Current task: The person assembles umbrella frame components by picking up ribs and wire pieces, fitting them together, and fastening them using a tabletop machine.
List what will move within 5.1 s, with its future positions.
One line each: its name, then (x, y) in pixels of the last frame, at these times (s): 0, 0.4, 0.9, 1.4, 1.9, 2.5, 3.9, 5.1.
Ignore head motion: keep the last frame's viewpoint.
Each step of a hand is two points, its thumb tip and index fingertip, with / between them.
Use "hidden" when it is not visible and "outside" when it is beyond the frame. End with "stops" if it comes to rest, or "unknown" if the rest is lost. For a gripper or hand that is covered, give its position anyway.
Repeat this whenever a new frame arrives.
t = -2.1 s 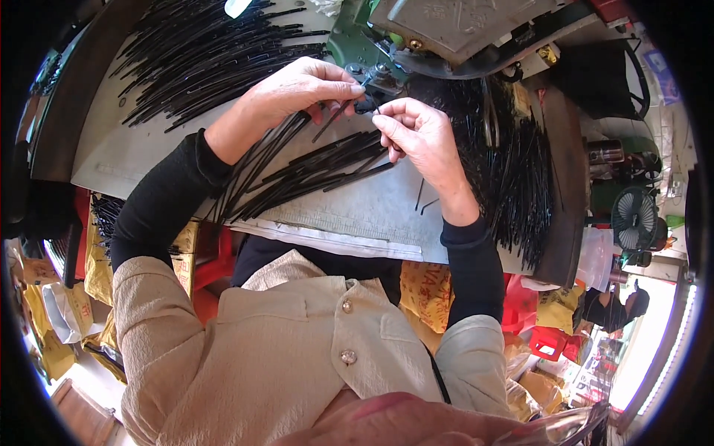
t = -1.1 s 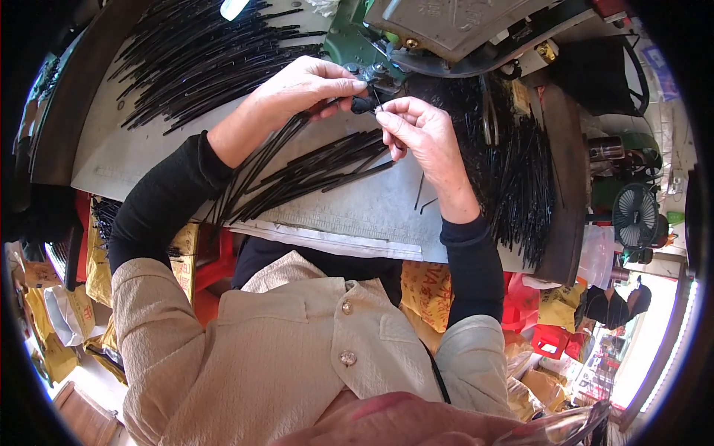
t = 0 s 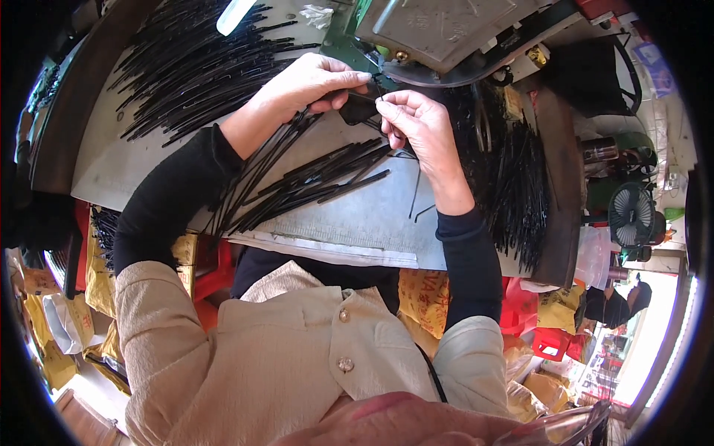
thin hooked black wire: hidden hidden hidden hidden (423, 165) (399, 133) (382, 120) (387, 118)
left hand: (368, 79)/(359, 95) (370, 73)/(361, 90) (368, 75)/(361, 91) (365, 78)/(358, 91) (364, 87)/(362, 97) (386, 123)/(384, 124) (378, 110)/(379, 115) (385, 113)/(386, 117)
right hand: (383, 104)/(381, 104) (382, 101)/(379, 103) (389, 101)/(384, 98) (449, 121)/(441, 118) (433, 170)/(436, 168) (408, 142)/(404, 138) (388, 132)/(381, 131) (389, 133)/(384, 128)

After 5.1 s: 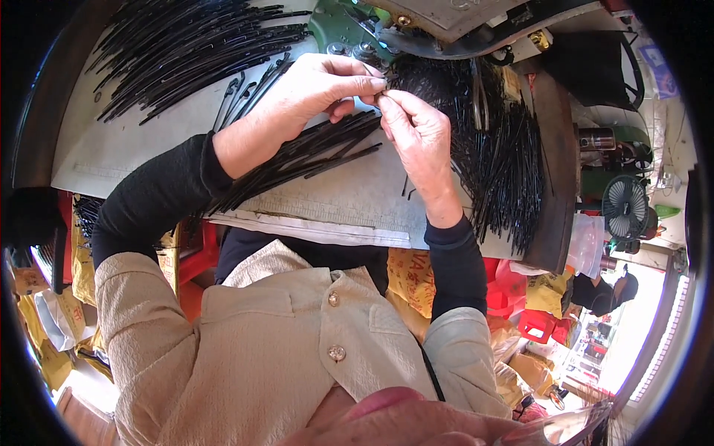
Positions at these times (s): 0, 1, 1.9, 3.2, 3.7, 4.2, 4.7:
thin hooked black wire: (382, 89) (383, 86) (381, 89) (378, 86) (375, 75) hidden hidden
left hand: (380, 84)/(380, 88) (383, 86)/(385, 90) (383, 86)/(383, 91) (379, 86)/(381, 94) (364, 65)/(370, 76) (360, 60)/(364, 67) (364, 65)/(372, 75)
right hand: (383, 105)/(378, 99) (380, 103)/(379, 101) (380, 103)/(377, 99) (379, 103)/(376, 103) (402, 106)/(377, 98) (432, 109)/(413, 99) (428, 118)/(432, 108)

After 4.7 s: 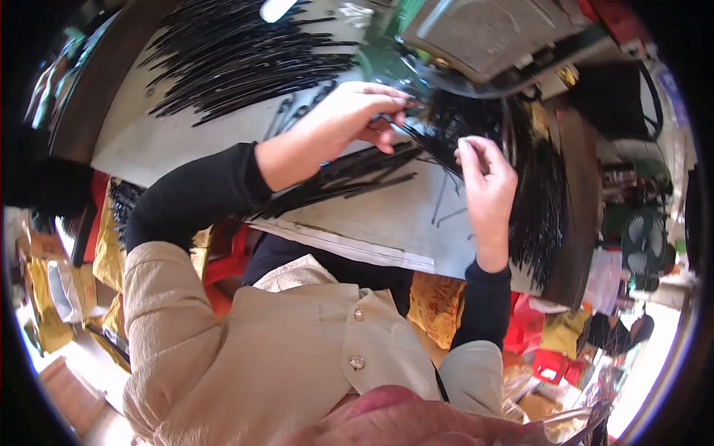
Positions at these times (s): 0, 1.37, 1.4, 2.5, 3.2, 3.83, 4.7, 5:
short black channel rib: (382, 116) (448, 170) (447, 173) (424, 166) (424, 163) (423, 162) (425, 163) (393, 155)
long black channel rib: hidden (310, 63) (314, 67) (348, 104) (352, 104) (351, 107) (345, 104) (345, 116)
left hand: (403, 100)/(410, 109) (304, 78)/(300, 71) (307, 81)/(303, 73) (401, 92)/(393, 79) (401, 91)/(397, 78) (401, 91)/(395, 77) (394, 84)/(386, 99) (399, 88)/(390, 100)
right hand: (458, 151)/(462, 142) (447, 118)/(432, 116) (443, 121)/(428, 120) (406, 117)/(394, 113) (404, 115)/(392, 113) (404, 115)/(391, 112) (409, 113)/(392, 113) (385, 140)/(366, 142)

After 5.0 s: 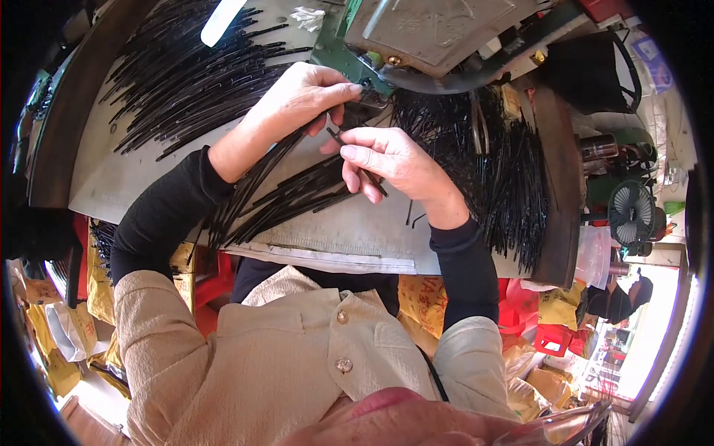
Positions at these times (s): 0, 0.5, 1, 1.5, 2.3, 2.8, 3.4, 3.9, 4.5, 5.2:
short black channel rib: (358, 162) (376, 125) (376, 120) (372, 80) (372, 79) (373, 81) (371, 115) (387, 166) (374, 175) (371, 176)
long black channel rib: (306, 127) (327, 121) (338, 125) (346, 79) (351, 78) (352, 80) (361, 111) (379, 154) (367, 164) (364, 164)
left hand: (358, 91)/(351, 104) (354, 120)/(341, 130) (359, 134)/(341, 141) (342, 72)/(327, 90) (345, 71)/(329, 88) (347, 74)/(336, 87) (352, 103)/(342, 111) (315, 112)/(305, 100) (313, 119)/(309, 113) (303, 130)/(299, 118)
right hand: (347, 149)/(330, 151) (384, 117)/(373, 109) (390, 111)/(373, 108) (420, 92)/(406, 86) (420, 89)/(407, 85) (421, 91)/(406, 84) (381, 122)/(384, 108) (370, 146)/(368, 133) (360, 155)/(352, 141) (359, 154)/(347, 138)

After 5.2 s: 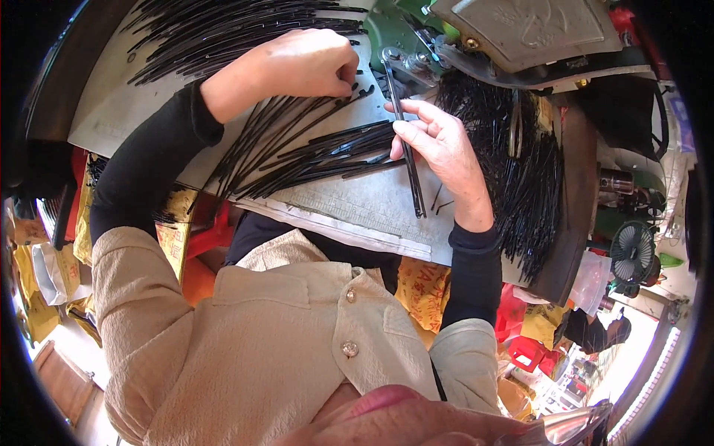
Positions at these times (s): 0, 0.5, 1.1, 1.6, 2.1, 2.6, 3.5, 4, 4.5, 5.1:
short black channel rib: (407, 153) (409, 154) (408, 155) (405, 160) (403, 159) (407, 152) (391, 148) (416, 144) (418, 137) (410, 132)
long black channel rib: (403, 138) (405, 140) (404, 140) (401, 145) (402, 142) (411, 136) (397, 134) (400, 130) (401, 126) (390, 120)
long thin black rib with joint tip: hidden hidden hidden (294, 116) (317, 98) (326, 93) (330, 98) (350, 132) (350, 123) (345, 119)
left hand: (345, 90)/(342, 76) (354, 84)/(348, 74) (355, 80)/(344, 69) (358, 77)/(350, 72) (389, 59)/(397, 60) (413, 53)/(418, 51) (420, 55)/(406, 71) (418, 62)/(410, 78) (419, 60)/(403, 80) (414, 57)/(399, 77)
right hand: (401, 126)/(389, 108) (401, 126)/(390, 108) (402, 126)/(390, 108) (399, 130)/(387, 110) (406, 124)/(393, 104) (420, 112)/(406, 91) (414, 99)/(404, 93) (420, 92)/(411, 88) (420, 90)/(412, 86) (415, 84)/(408, 82)

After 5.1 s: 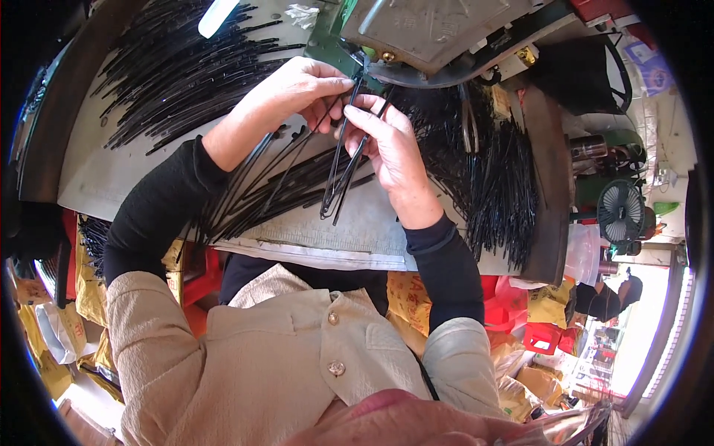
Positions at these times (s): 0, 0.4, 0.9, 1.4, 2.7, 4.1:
short black channel rib: (359, 153) (359, 152) (360, 154) (380, 170) hidden hidden
long black channel rib: (339, 145) (339, 146) (341, 147) (379, 156) hidden hidden
long thin black rib with joint tip: (298, 153) (305, 155) (306, 156) (357, 186) hidden hidden
short black channel rib: hidden hidden hidden hidden (325, 151) (354, 132)
left hand: (350, 81)/(341, 103) (354, 82)/(348, 100) (353, 82)/(342, 105) (363, 93)/(345, 108) (340, 150)/(332, 137) (365, 133)/(364, 136)
right hand: (354, 107)/(349, 106) (356, 106)/(350, 106) (356, 107)/(350, 108) (366, 119)/(358, 123) (419, 162)/(422, 157) (395, 117)/(382, 118)

